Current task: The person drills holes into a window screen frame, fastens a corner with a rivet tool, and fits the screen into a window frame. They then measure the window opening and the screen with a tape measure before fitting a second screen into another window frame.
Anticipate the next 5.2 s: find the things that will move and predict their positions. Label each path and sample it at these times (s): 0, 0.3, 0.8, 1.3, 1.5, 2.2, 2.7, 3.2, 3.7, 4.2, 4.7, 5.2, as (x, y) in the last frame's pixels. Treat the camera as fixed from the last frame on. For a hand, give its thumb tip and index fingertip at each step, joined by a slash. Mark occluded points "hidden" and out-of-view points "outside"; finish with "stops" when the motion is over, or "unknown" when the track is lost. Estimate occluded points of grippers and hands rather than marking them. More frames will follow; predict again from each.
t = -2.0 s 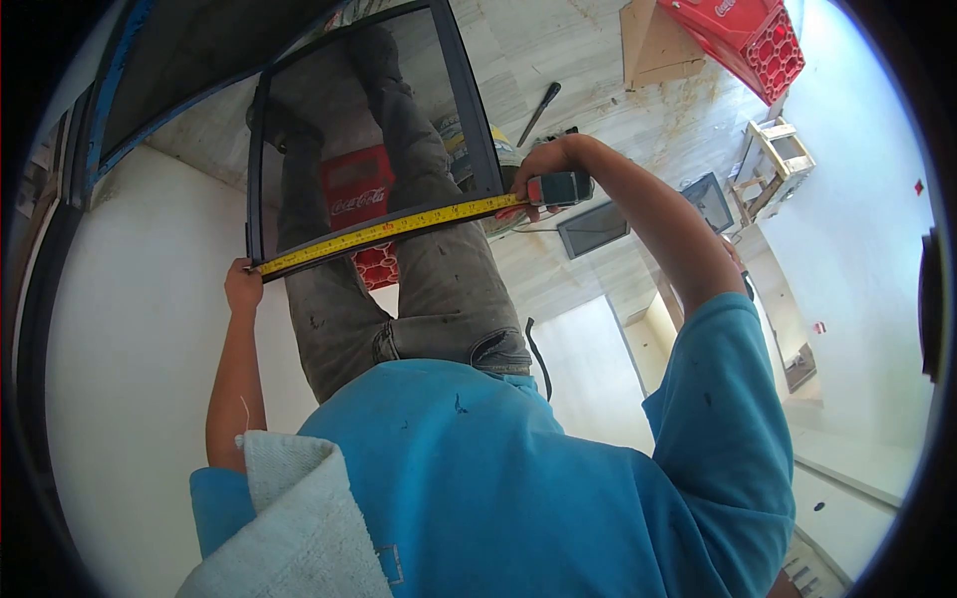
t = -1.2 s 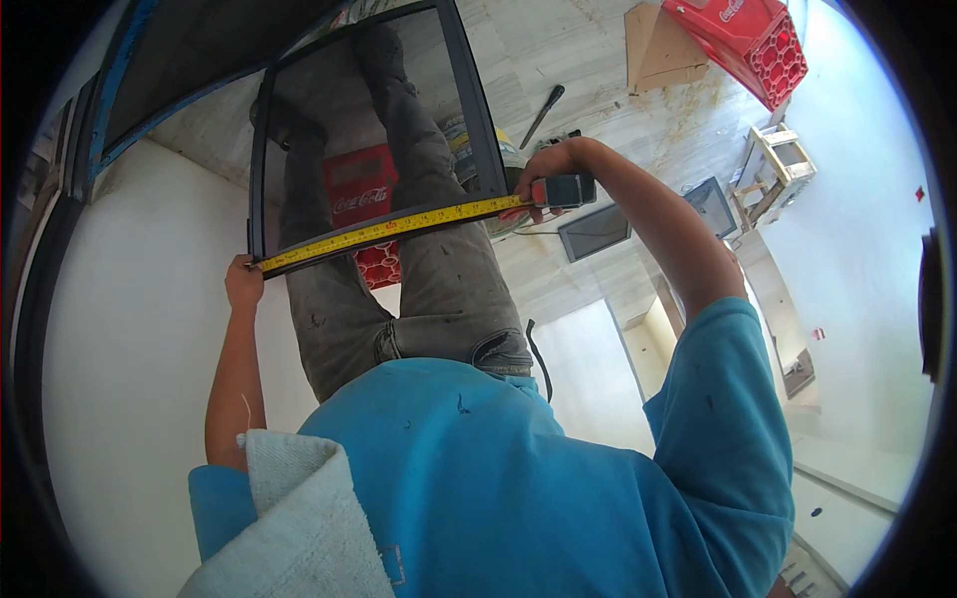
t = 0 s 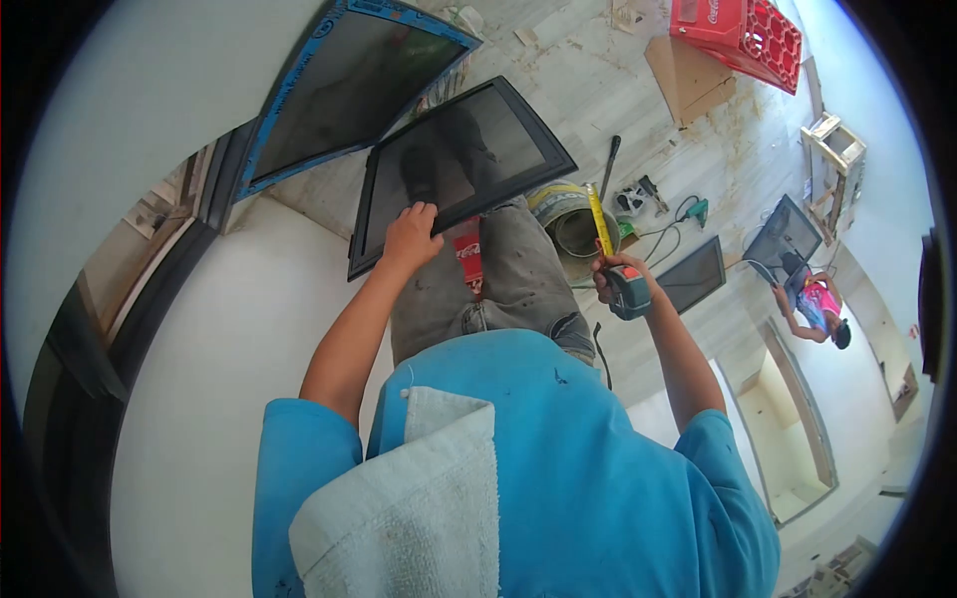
tape measure with yellow blade: (628, 292) (599, 320) (563, 385) (558, 387) (573, 382) (541, 219) (585, 266) (548, 287) (547, 296) (534, 300) (557, 322) (574, 324)
black window screen with blue-taped frame: (452, 161) (403, 148) (364, 144) (378, 130) (393, 137) (457, 175) (372, 251) (333, 260) (334, 279) (320, 302) (311, 293) hidden
black window screen with blue-taped frame: (351, 93) (351, 93) (351, 93) (351, 93) (354, 114) (426, 179) (335, 319) (298, 307) (293, 331) hidden hidden hidden
left hand: (437, 235)/(432, 215) (368, 181)/(364, 169) (314, 146)/(300, 125) (299, 139)/(257, 120) (326, 173)/(295, 145) (423, 246)/(417, 220) (343, 352)/(328, 340) (335, 325)/(323, 318) (343, 341)/(333, 338) (330, 353)/(318, 353) (324, 315)/(315, 320) (417, 311)/(413, 308)
right hand: (610, 255)/(596, 263) (593, 287)/(579, 290) (566, 360)/(551, 361) (565, 364)/(553, 365) (578, 359)/(565, 362) (555, 196)/(534, 197) (598, 248)/(586, 249) (561, 265)/(550, 272) (557, 271)/(545, 276) (544, 278)/(531, 284) (568, 308)/(561, 304) (594, 310)/(584, 302)

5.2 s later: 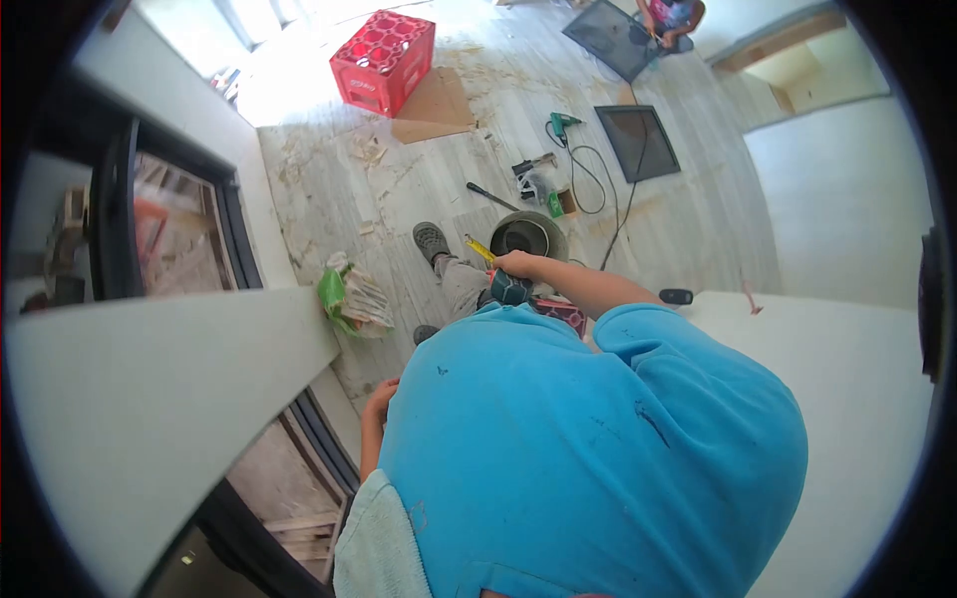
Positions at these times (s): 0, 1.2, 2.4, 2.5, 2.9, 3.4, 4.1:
tape measure with yellow blade: (508, 286) (528, 118) (593, 48) (594, 47) (592, 39) (578, 20) (577, 15)
left hand: (405, 382)/(408, 385) (405, 80)/(399, 82) (574, 40)/(569, 43) (579, 40)/(574, 42) (594, 28)/(591, 30) (583, 14)/(583, 16) (586, 7)/(586, 9)
right hand: (493, 266)/(498, 271) (508, 95)/(502, 112) (600, 35)/(593, 43) (602, 36)/(595, 45) (596, 44)/(590, 53) (586, 25)/(581, 35) (580, 23)/(570, 29)

